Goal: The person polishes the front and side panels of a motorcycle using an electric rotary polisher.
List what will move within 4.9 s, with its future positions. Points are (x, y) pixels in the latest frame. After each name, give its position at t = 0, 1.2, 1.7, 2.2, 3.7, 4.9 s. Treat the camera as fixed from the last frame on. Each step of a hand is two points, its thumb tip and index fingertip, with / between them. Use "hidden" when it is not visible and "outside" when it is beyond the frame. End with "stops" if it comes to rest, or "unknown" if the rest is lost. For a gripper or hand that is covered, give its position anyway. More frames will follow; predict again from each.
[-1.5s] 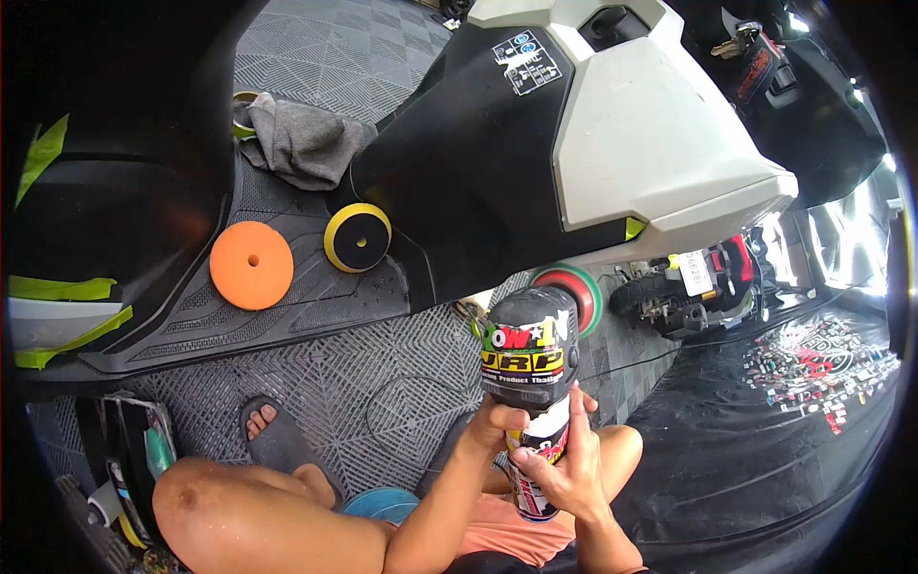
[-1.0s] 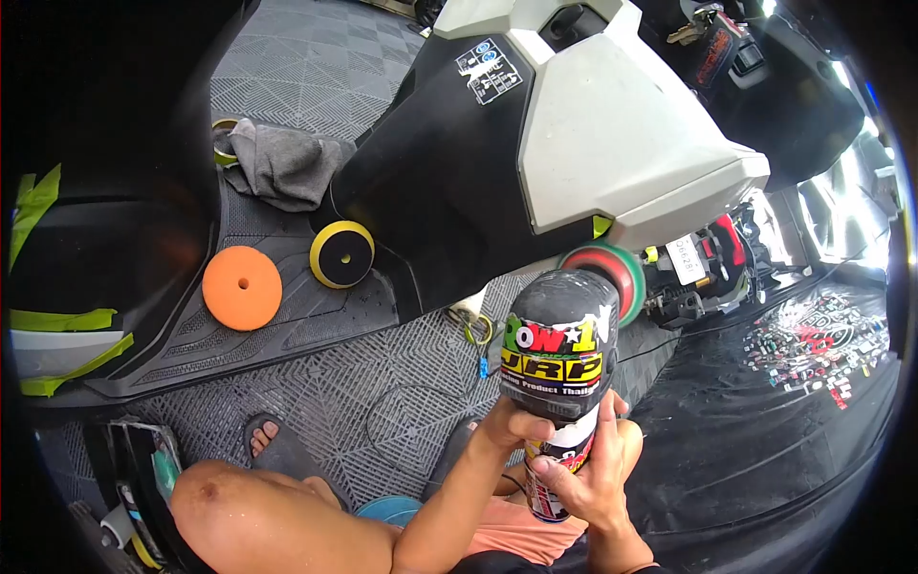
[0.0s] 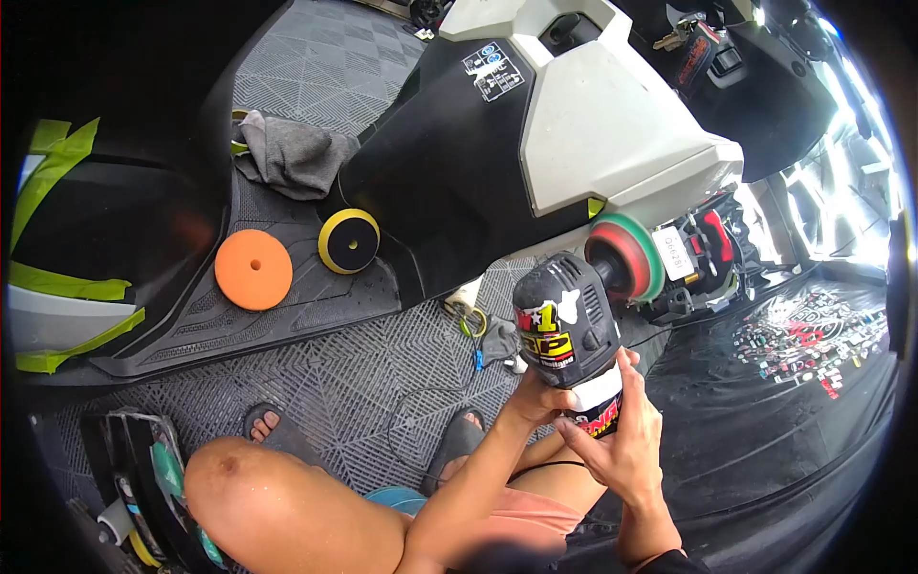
sticker-covered electric rotary polisher: (569, 333) (574, 332) (581, 339) (579, 335) (512, 363) (475, 333)
left hand: (574, 404)/(612, 338) (575, 412)/(616, 339) (579, 417)/(619, 349) (581, 413)/(619, 347) (535, 401)/(541, 363) (485, 356)/(498, 338)
right hand: (559, 426)/(622, 352) (568, 424)/(627, 354) (561, 436)/(629, 366) (560, 430)/(625, 361) (529, 438)/(552, 364) (483, 402)/(516, 351)

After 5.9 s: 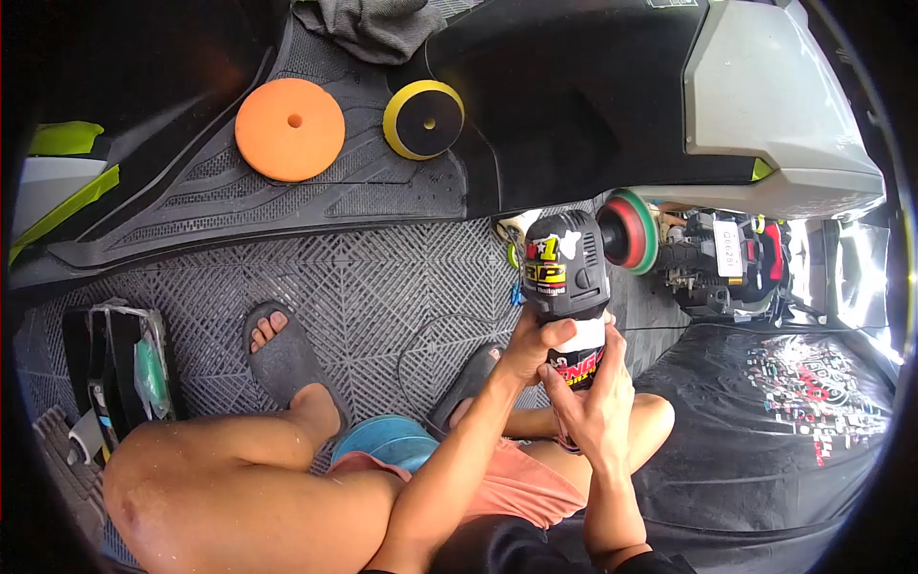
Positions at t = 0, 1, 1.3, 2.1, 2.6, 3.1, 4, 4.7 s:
sticker-covered electric rotary polisher: (568, 278) (554, 267) (554, 265) (564, 273) (550, 271) (553, 266) (589, 304) (600, 315)
left hand: (573, 326)/(591, 296) (560, 299)/(576, 281) (560, 300)/(574, 282) (571, 321)/(586, 288) (558, 307)/(571, 288) (561, 303)/(578, 280) (609, 363)/(602, 308) (608, 359)/(599, 306)
right hand: (547, 375)/(606, 321) (538, 351)/(592, 304) (538, 349)/(591, 305) (544, 365)/(601, 316) (536, 356)/(584, 312) (538, 351)/(589, 305) (557, 388)/(609, 331) (568, 376)/(573, 320)

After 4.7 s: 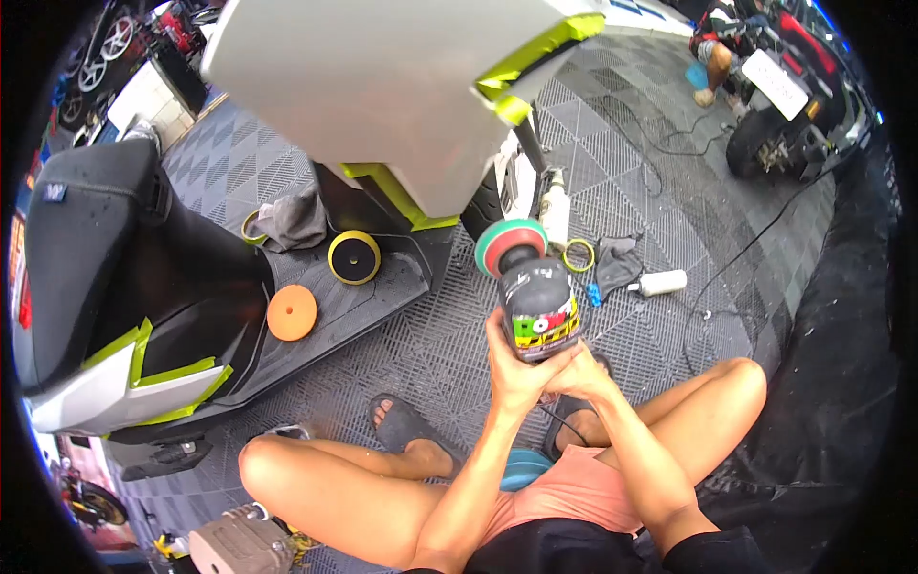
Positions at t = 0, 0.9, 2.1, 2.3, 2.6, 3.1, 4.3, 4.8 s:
sticker-covered electric rotary polisher: (539, 309) (402, 345) (436, 317) (437, 315) (425, 322) (385, 330) (416, 300) (448, 181)
left hand: (569, 348)/(514, 307) (452, 384)/(406, 306) (470, 349)/(435, 281) (474, 349)/(435, 278) (460, 371)/(412, 293) (443, 350)/(390, 294) (437, 378)/(405, 268) (576, 371)/(482, 174)
right hand: (533, 381)/(527, 324) (368, 427)/(353, 381) (420, 379)/(398, 349) (421, 384)/(393, 352) (463, 375)/(427, 299) (433, 388)/(417, 273) (403, 398)/(403, 309) (495, 422)/(486, 254)

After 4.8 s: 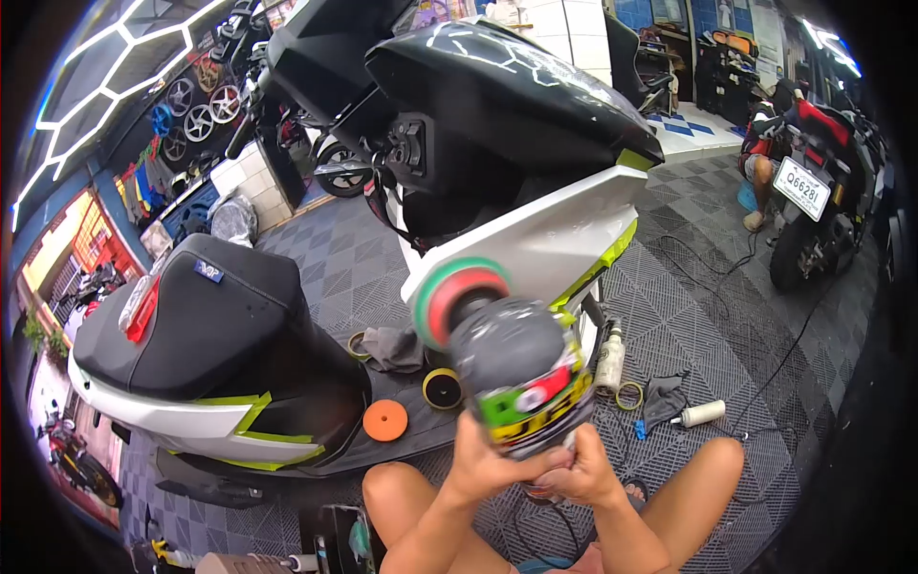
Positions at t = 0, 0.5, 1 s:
sticker-covered electric rotary polisher: (522, 380) (582, 344) (630, 340)
left hand: (563, 461)/(536, 380) (636, 413)/(601, 346) (670, 334)/(615, 303)
right hand: (528, 481)/(537, 409) (596, 451)/(577, 386) (700, 392)/(650, 342)

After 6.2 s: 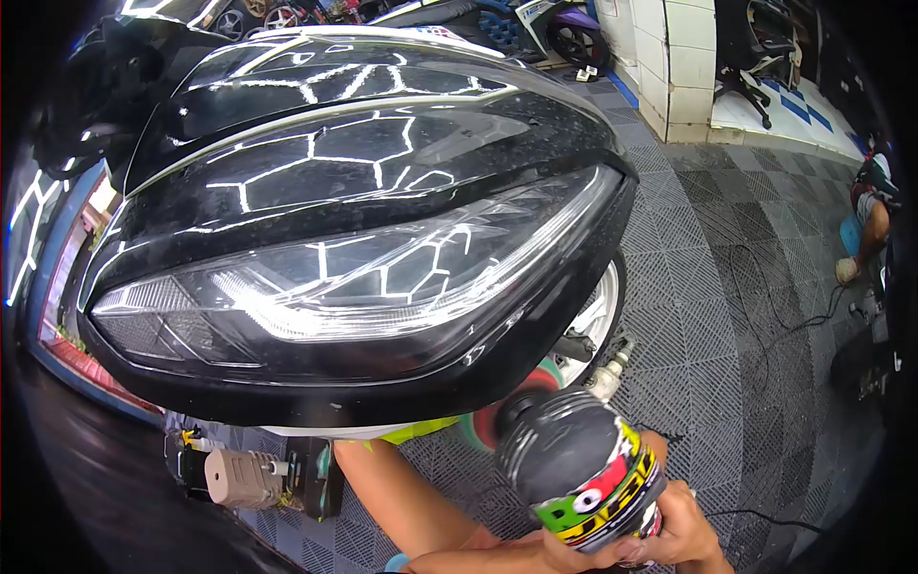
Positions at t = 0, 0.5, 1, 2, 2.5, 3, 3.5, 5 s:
sticker-covered electric rotary polisher: (581, 471) (451, 523) (615, 452) (497, 510) (331, 520) (438, 530) (610, 471) (597, 465)
right hand: (605, 558)/(619, 494) outside/(551, 494) (622, 539)/(644, 468) outside/(527, 535) outside/(388, 521) outside/(515, 520) (601, 542)/(634, 484) (597, 566)/(600, 502)

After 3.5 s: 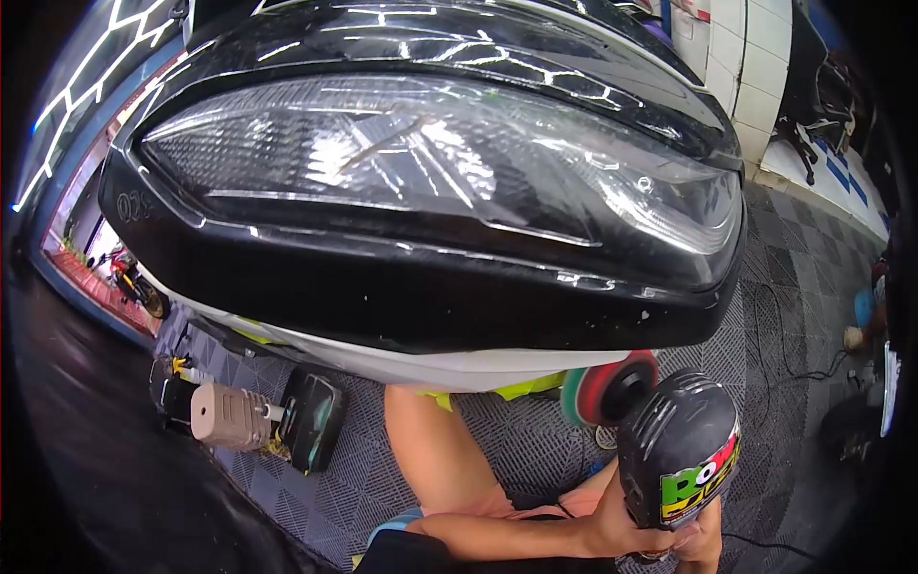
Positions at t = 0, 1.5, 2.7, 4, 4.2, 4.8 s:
sticker-covered electric rotary polisher: (678, 452) (682, 440) (365, 442) (364, 442) (399, 447) (442, 448)
left hand: (672, 539)/(677, 462) (696, 520)/(699, 464) (361, 497)/(353, 420) (391, 499)/(379, 425) (408, 502)/(392, 426) (447, 505)/(438, 432)
right hand: (650, 525)/(682, 472) (671, 539)/(665, 482) (312, 493)/(315, 416) (337, 500)/(339, 422) (343, 499)/(341, 421) (362, 497)/(358, 422)

